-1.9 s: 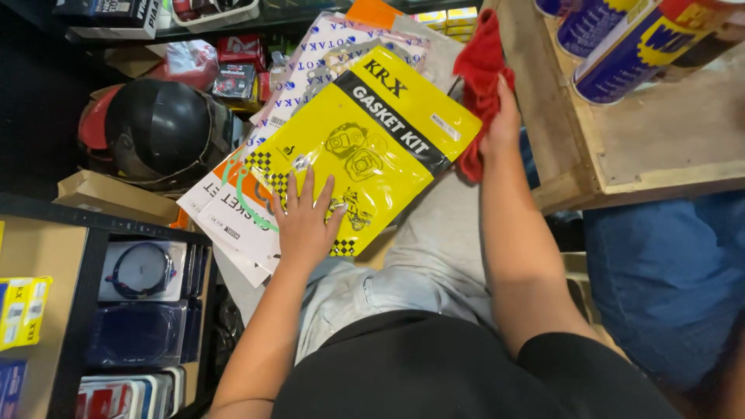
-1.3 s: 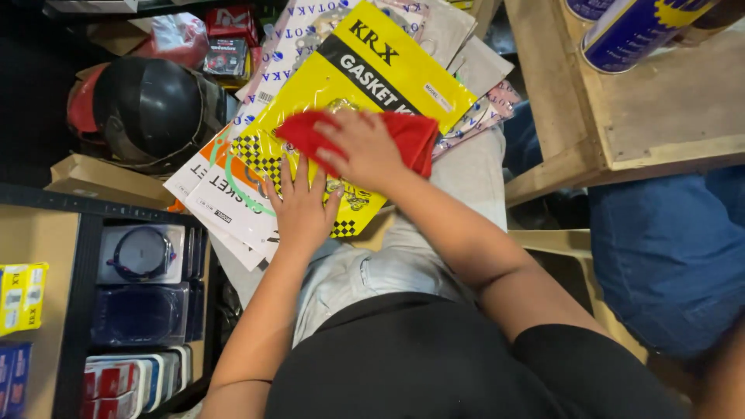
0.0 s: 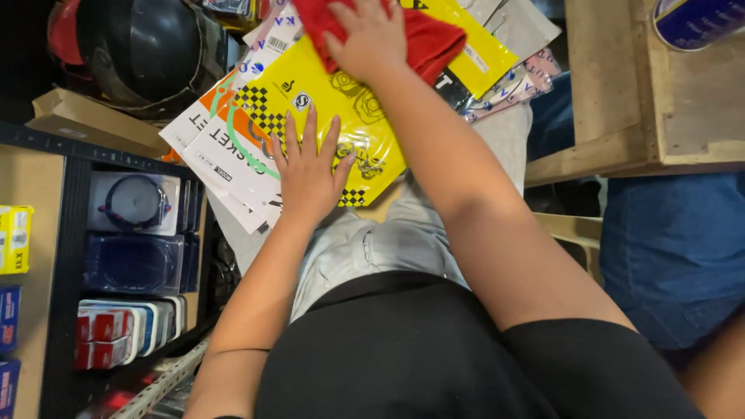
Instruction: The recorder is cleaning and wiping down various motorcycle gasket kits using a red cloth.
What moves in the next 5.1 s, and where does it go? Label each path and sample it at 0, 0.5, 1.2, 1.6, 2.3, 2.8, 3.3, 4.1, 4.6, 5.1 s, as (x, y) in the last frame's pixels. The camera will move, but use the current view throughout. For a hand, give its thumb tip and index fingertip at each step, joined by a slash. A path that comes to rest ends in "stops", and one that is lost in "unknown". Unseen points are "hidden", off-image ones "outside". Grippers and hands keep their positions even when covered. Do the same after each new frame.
red cloth: (390, 35) (388, 71) (386, 124) (425, 84) (376, 134) (425, 49) (397, 99) (468, 40) (506, 53) (509, 35)
yellow KRX gasket kit packet: (367, 87) (350, 88) (370, 86) (366, 93) (380, 82) (363, 94) (371, 81) (373, 100) (378, 100) (434, 106)
left hand: (354, 156)/(336, 119) (352, 154)/(335, 117) (353, 164)/(334, 140) (353, 164)/(338, 125) (344, 169)/(322, 137) (352, 165)/(335, 127) (353, 163)/(336, 126) (363, 226)/(356, 147) (357, 189)/(382, 164) (227, 88)/(251, 84)

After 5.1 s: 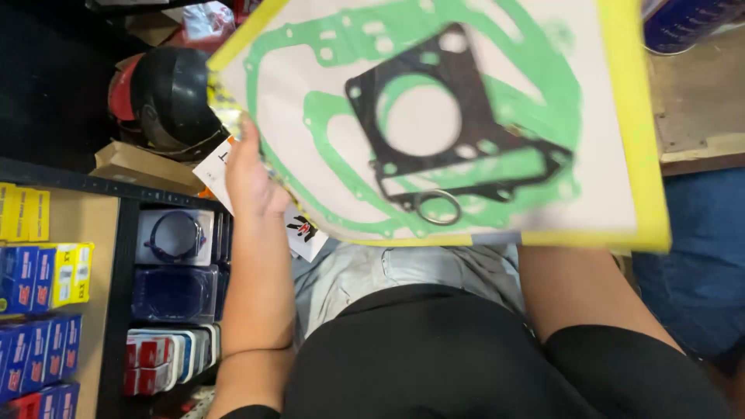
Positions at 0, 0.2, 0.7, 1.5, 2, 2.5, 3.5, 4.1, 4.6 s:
red cloth: (496, 43) (495, 35) (494, 15) (407, 102) (405, 106) (350, 135) (393, 69) (427, 68) (431, 75)
yellow KRX gasket kit packet: (431, 116) (398, 91) (392, 90) (372, 93) (358, 84) (355, 73) (350, 87) (345, 78) (348, 80)
left hand: (239, 121)/(260, 115) (266, 128)/(264, 120) (346, 160)/(337, 131) (341, 165)/(331, 144) (339, 157)/(323, 125) (325, 166)/(316, 127) (338, 158)/(330, 131) (329, 163)/(322, 134) (315, 143)/(302, 114)
right hand: (486, 29)/(477, 27) (497, 30)/(486, 24) (536, 32)/(520, 15) (351, 128)/(345, 110) (419, 62)/(400, 57) (362, 70)/(343, 67) (369, 36)/(374, 19) (407, 36)/(431, 5) (415, 42)/(435, 13)

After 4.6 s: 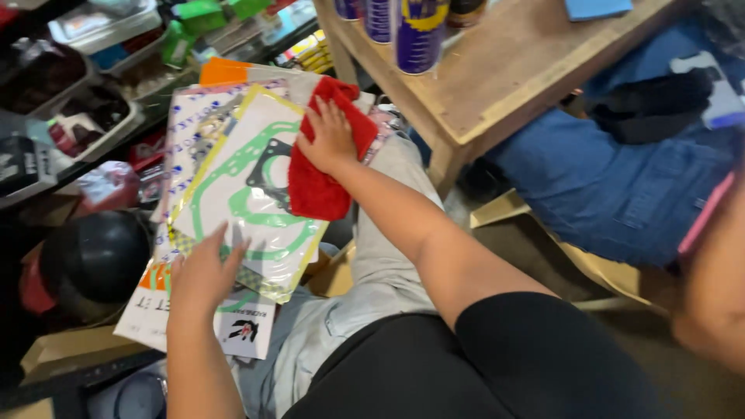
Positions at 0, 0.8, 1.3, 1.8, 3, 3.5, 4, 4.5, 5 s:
red cloth: (327, 154) (331, 158) (267, 240) (265, 225) (334, 158) (297, 205) (293, 216) (291, 213) (290, 209)
yellow KRX gasket kit packet: (256, 189) (263, 195) (289, 177) (277, 180) (270, 194) (280, 185) (282, 180) stops
left hand: (247, 251)/(229, 232) (242, 243)/(213, 229) (239, 249)/(217, 230) (231, 245)/(208, 226) (243, 231)/(220, 219) (244, 228)/(221, 216) (245, 221)/(223, 210) (242, 218)/(222, 207) (241, 215)/(219, 205)
right hand: (300, 136)/(307, 109) (306, 142)/(310, 116) (236, 254)/(212, 234) (230, 223)/(223, 199) (303, 140)/(301, 116) (258, 208)/(247, 178) (249, 222)/(239, 194) (249, 218)/(238, 191) (249, 215)/(237, 189)

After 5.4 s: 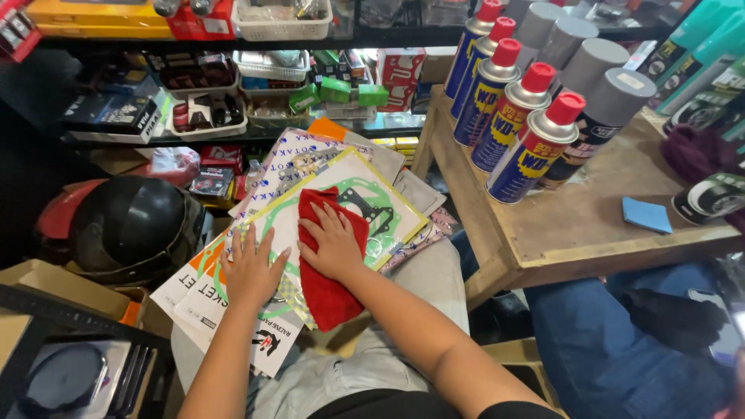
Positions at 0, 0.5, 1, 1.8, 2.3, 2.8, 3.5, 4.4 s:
red cloth: (331, 258) (333, 254) (334, 256) (327, 241) (374, 206) (316, 276) (340, 256) (391, 233)
yellow KRX gasket kit packet: (331, 233) (335, 225) (333, 224) (311, 211) (295, 181) (350, 189) (366, 201) (326, 196)
left hand: (287, 248)/(270, 232) (290, 245)/(272, 231) (289, 248)/(271, 232) (289, 248)/(274, 232) (290, 246)/(274, 229) (284, 256)/(274, 230) (285, 255)/(268, 236) (271, 181)/(246, 164)
right hand: (299, 244)/(301, 221) (302, 243)/(303, 220) (302, 243)/(304, 220) (297, 221)/(298, 201) (356, 182)/(365, 167) (285, 288)/(286, 253) (308, 241)/(316, 217) (371, 214)/(379, 198)

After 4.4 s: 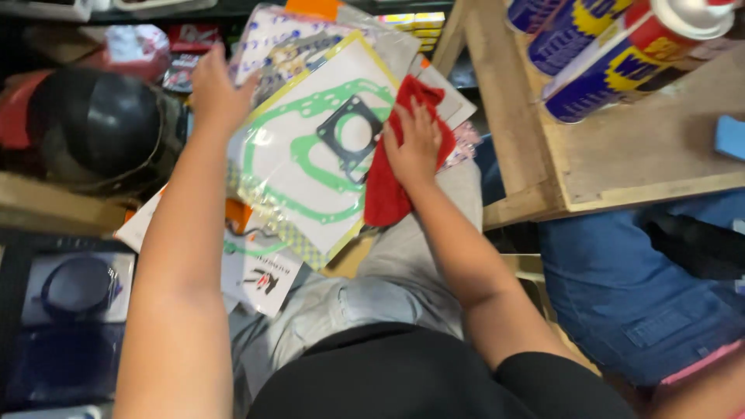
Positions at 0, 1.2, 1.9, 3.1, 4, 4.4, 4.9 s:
red cloth: (407, 151) (372, 176) (310, 186) (348, 139) (423, 182) (456, 150) (385, 162)
yellow KRX gasket kit packet: (320, 151) (320, 151) (320, 199) (273, 225) (301, 228) (358, 220) (370, 186)
stack of pink Otaka gasket packets: (291, 49) (367, 73) (345, 108) stops
left hand: (257, 78)/(222, 53) (318, 106)/(304, 80) (291, 219)/(285, 185) (303, 235)/(287, 202) (292, 282)/(308, 255) (178, 176)/(200, 151) (315, 205)/(308, 176)
right hand: (384, 127)/(395, 105) (335, 153)/(344, 124) (268, 185)/(266, 157) (317, 110)/(332, 80) (440, 164)/(424, 145) (441, 176)/(451, 135) (343, 152)/(361, 115)

